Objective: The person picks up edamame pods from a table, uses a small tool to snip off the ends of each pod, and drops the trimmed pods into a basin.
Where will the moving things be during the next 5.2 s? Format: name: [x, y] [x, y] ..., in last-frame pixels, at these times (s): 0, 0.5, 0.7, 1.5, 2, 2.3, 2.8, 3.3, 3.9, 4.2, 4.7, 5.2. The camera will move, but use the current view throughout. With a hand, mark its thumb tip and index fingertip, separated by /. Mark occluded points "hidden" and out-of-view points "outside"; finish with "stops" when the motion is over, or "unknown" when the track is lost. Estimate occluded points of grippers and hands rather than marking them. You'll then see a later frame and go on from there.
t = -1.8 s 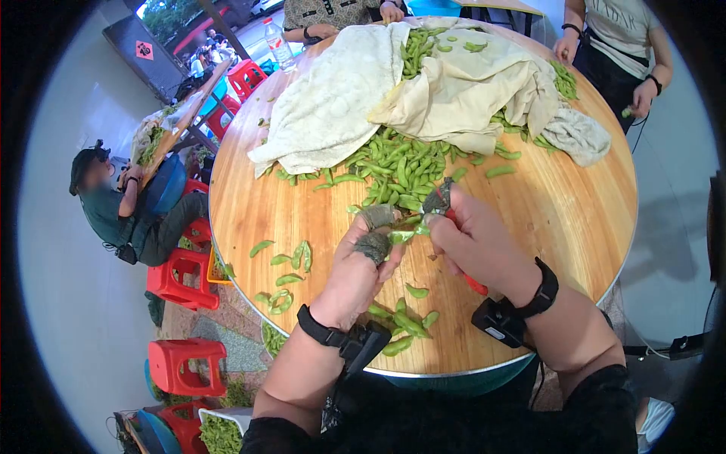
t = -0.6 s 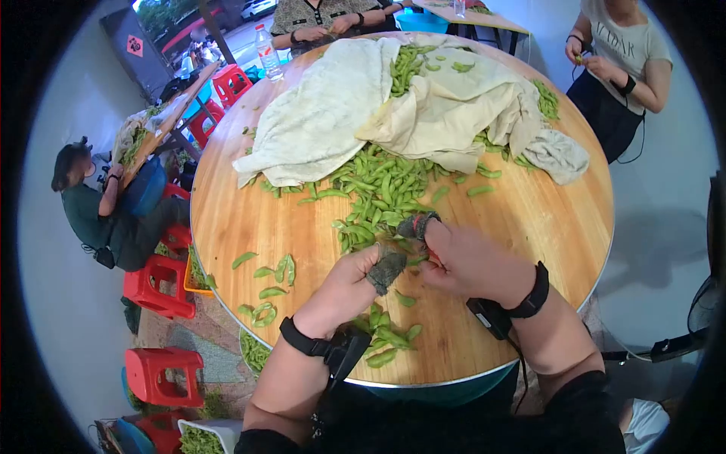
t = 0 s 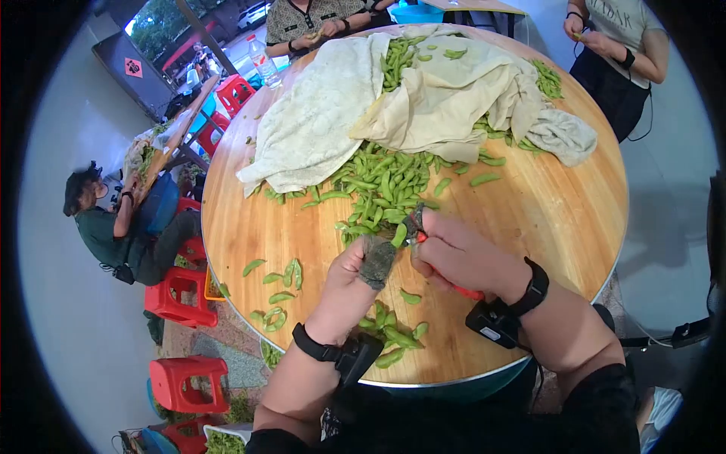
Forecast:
small red-handled cutting tool: [445, 270] [440, 266] [441, 266] [454, 262] [448, 279] [445, 289] [442, 280] [453, 273] [433, 267] [449, 274] [448, 286] [447, 279]
green edamame pod: [399, 235] [401, 237] [401, 239] [415, 233] [409, 256] [406, 270] [405, 242] [408, 253] [405, 247] [404, 243] [389, 243] [392, 233]
left hand: [389, 257]/[394, 248] [391, 261]/[393, 261] [392, 263]/[393, 262] [396, 260]/[397, 257] [402, 272]/[404, 269] [398, 276]/[402, 273] [399, 263]/[400, 248] [401, 275]/[404, 266] [400, 266]/[401, 261] [391, 263]/[395, 259] [396, 268]/[396, 271] [400, 267]/[404, 264]
right hand: [423, 251]/[417, 252] [415, 246]/[425, 244] [417, 248]/[425, 242] [425, 232]/[428, 237] [407, 272]/[418, 254] [411, 260]/[420, 271] [416, 242]/[422, 251] [416, 258]/[425, 266] [406, 258]/[415, 263] [412, 251]/[416, 258] [408, 250]/[421, 266] [413, 235]/[420, 249]

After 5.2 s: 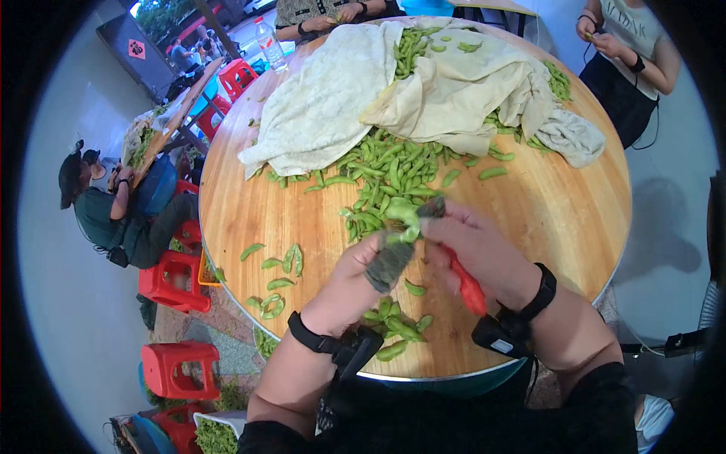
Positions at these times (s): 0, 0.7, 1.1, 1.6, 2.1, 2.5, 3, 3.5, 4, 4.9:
small red-handled cutting tool: [458, 270] hidden hidden hidden [458, 233] [462, 236] [454, 255] [460, 255] [463, 274] [464, 268]
green edamame pod: hidden hidden hidden hidden [421, 230] [431, 256] [406, 224] [414, 234] [408, 246] [416, 258]
left hand: [411, 256]/[414, 254] [353, 214]/[368, 218] [399, 244]/[413, 260] [338, 209]/[349, 204] [390, 228]/[395, 212] [422, 275]/[432, 265] [402, 251]/[406, 243] [397, 267]/[401, 251] [396, 261]/[415, 264] [411, 258]/[417, 263]
right hand: [426, 223]/[432, 239] [433, 219]/[439, 200] [438, 234]/[440, 221] [448, 216]/[455, 201] [452, 232]/[455, 215] [447, 244]/[449, 222] [434, 231]/[440, 240] [441, 241]/[429, 233] [439, 245]/[433, 257] [424, 247]/[437, 256]

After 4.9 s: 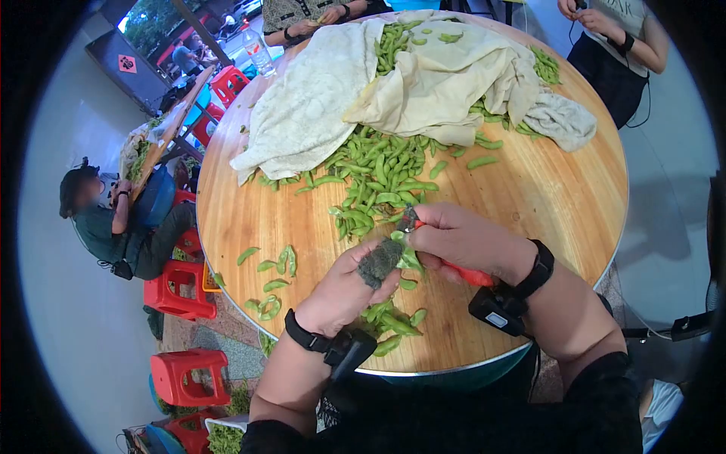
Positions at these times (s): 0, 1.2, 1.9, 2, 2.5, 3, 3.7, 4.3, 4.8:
small red-handled cutting tool: [450, 260] [425, 238] [439, 218] [436, 223] [424, 246] [420, 243] [510, 197] [495, 203] [491, 217]
green edamame pod: [406, 252] [379, 239] [400, 224] [398, 227] [406, 271] [372, 275] [372, 275] [372, 275] [339, 267]
small heap of edamame shells: [391, 321] [391, 321] [391, 321] [391, 321] [391, 321] [391, 321] [391, 321] [391, 321] [335, 308]
left hand: [396, 252]/[404, 257] [394, 255]/[406, 252] [356, 233]/[365, 226] [379, 242]/[383, 231] [403, 279]/[409, 256] [359, 429]/[364, 418] [432, 361]/[444, 343] [449, 391]/[477, 349] [419, 311]/[409, 264]
right hand: [407, 241]/[422, 249] [410, 241]/[419, 229] [421, 224]/[427, 207] [418, 228]/[427, 209] [410, 264]/[401, 254] [408, 249]/[417, 240] [481, 168]/[484, 173] [467, 169]/[467, 175] [455, 187]/[458, 194]

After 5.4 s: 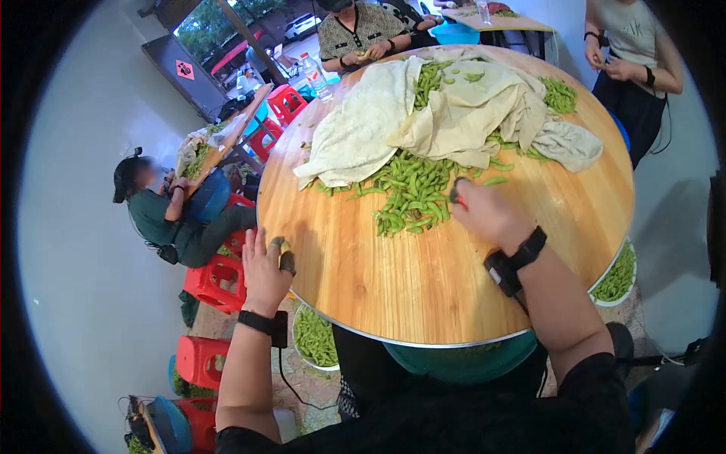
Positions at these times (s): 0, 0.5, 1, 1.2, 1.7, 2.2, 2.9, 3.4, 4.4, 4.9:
small red-handled cutting tool: [461, 201] hidden hidden hidden [469, 215] [469, 226] [470, 230] [460, 221] stops
green edamame pod: hidden hidden hidden hidden [438, 217] [441, 221] [443, 231] [442, 229] [440, 234] [440, 237]
handful of edamame pods: [407, 211] [417, 200] [423, 214] [415, 192] stops
left hand: [285, 257]/[274, 237] [403, 215]/[386, 197] [409, 202]/[414, 184] [426, 197]/[435, 188] [438, 223]/[444, 223] [439, 231]/[439, 230] [437, 241]/[435, 240] [435, 238]/[438, 234] [440, 239]/[439, 243] [436, 232]/[445, 234]
right hand: [461, 209]/[468, 206] [451, 182]/[456, 176] [461, 212]/[468, 204] [455, 221]/[461, 206] [445, 207]/[443, 195] [453, 214]/[456, 218] [452, 220]/[451, 218] [455, 219]/[454, 217] [446, 232]/[453, 225] [448, 227]/[457, 218]

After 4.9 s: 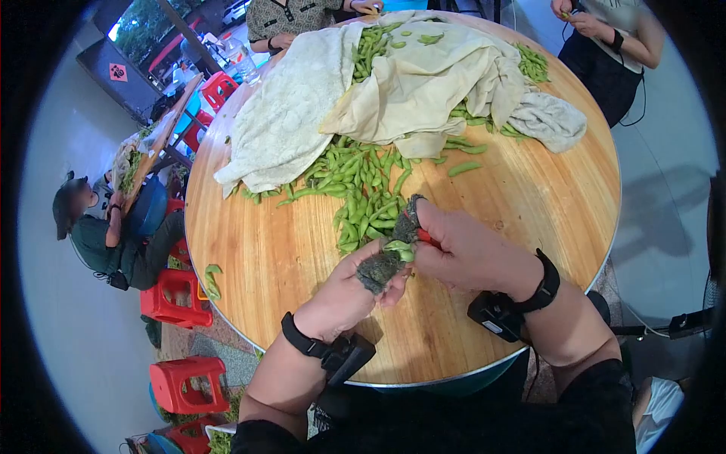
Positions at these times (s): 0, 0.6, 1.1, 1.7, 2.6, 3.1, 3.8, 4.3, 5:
small red-handled cutting tool: [427, 237] [416, 251] [433, 242] [453, 230] [444, 261] [444, 262] [443, 263] [455, 265] [425, 243]
green edamame pod: [399, 250] [386, 253] [374, 358] stops
green edamame pod: hidden hidden hidden [418, 253] [393, 227] [392, 226] [400, 229] [409, 226] [402, 262]
left hand: [396, 257]/[409, 256] [400, 253]/[407, 248] [318, 209]/[333, 207] [403, 270]/[411, 236] [391, 256]/[398, 239] [393, 259]/[397, 240] [390, 260]/[388, 253] [404, 269]/[407, 276] [400, 268]/[411, 263]
right hand: [414, 252]/[425, 235] [409, 257]/[416, 233] [404, 269]/[417, 249] [433, 241]/[429, 210] [421, 237]/[415, 243] [422, 239]/[419, 243] [420, 230]/[416, 233] [423, 225]/[416, 230] [415, 261]/[422, 249]

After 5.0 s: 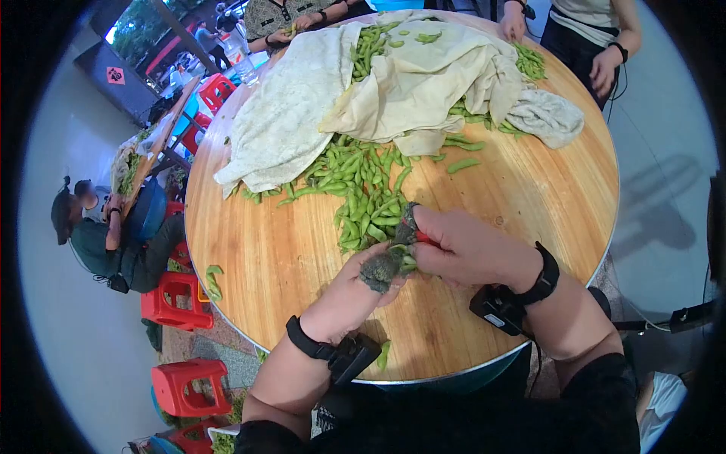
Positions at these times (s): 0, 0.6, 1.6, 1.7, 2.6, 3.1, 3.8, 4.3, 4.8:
small red-handled cutting tool: [427, 238] [451, 263] [440, 233] [428, 240] hidden hidden [446, 259] [446, 264] [439, 272]
green edamame pod: [404, 259] [403, 250] [403, 246] [404, 250] [367, 325] stops
green edamame pod: hidden hidden hidden hidden hidden [396, 236] [395, 219] [397, 229] [397, 227]
left hand: [403, 264]/[413, 259] [402, 249]/[407, 245] [383, 262]/[388, 256] [407, 268]/[411, 264] [301, 208]/[322, 205] [370, 231]/[384, 240] [396, 255]/[400, 252] [395, 264]/[399, 257] [399, 265]/[402, 265]
right hand: [417, 257]/[424, 245] [415, 246]/[408, 243] [429, 235]/[436, 214] [422, 251]/[432, 230] [403, 259]/[410, 239] [422, 241]/[415, 217] [415, 233]/[420, 242] [414, 240]/[418, 240] [414, 237]/[407, 245]

